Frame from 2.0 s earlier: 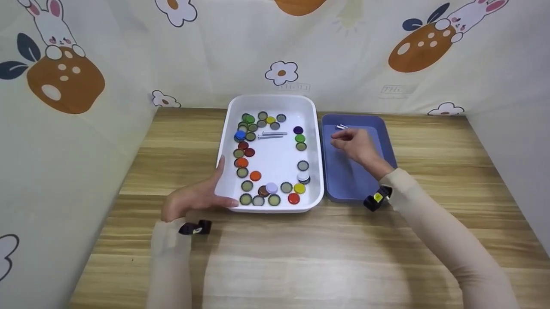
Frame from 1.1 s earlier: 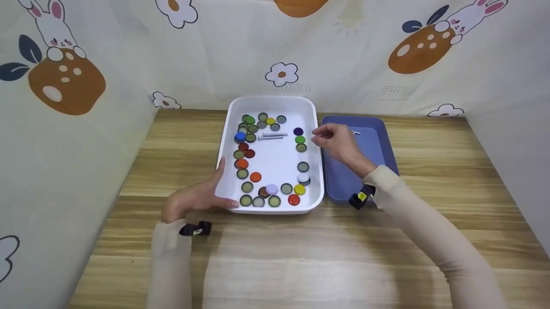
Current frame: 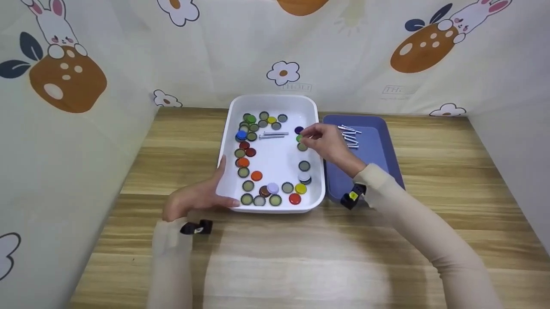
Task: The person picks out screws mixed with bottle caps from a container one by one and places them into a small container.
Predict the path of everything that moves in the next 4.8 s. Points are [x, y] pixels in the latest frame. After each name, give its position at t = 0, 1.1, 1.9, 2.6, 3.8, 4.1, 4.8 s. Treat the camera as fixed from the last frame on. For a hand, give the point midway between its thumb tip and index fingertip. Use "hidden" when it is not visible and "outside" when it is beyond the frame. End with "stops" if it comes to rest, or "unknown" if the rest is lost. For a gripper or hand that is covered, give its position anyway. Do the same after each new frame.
right hand: [298, 141] [285, 137] [277, 137] [276, 136] [279, 131] stops

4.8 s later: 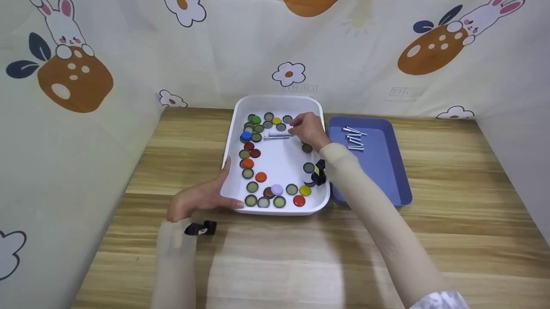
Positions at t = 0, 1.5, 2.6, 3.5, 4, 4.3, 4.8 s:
long silver screw: [281, 134] [281, 134] [281, 134] [282, 136] [282, 135] [283, 132] [283, 123]

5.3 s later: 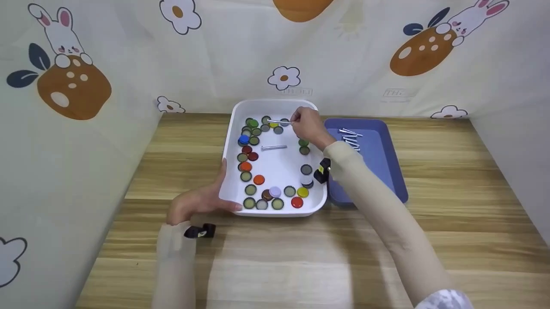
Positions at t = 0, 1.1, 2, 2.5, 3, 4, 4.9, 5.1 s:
long silver screw: [281, 122] [297, 131] [310, 133] [318, 141] [326, 144] [345, 145] [354, 149] [354, 149]
right hand: [290, 126] [307, 134] [320, 137] [328, 144] [336, 147] [354, 149] [361, 153] [362, 154]

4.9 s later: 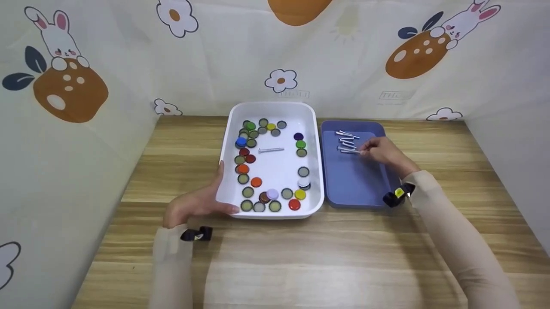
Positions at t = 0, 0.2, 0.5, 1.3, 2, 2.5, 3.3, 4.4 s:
right hand: [358, 155] [359, 156] [358, 157] [360, 158] [360, 159] [358, 156] [340, 154] [318, 155]

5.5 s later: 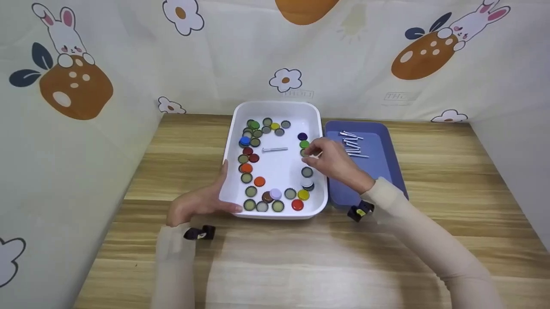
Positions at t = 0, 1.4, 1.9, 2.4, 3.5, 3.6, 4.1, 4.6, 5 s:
right hand: [300, 160] [282, 158] [278, 157] [272, 154] [268, 150] [269, 149] [274, 149] stops

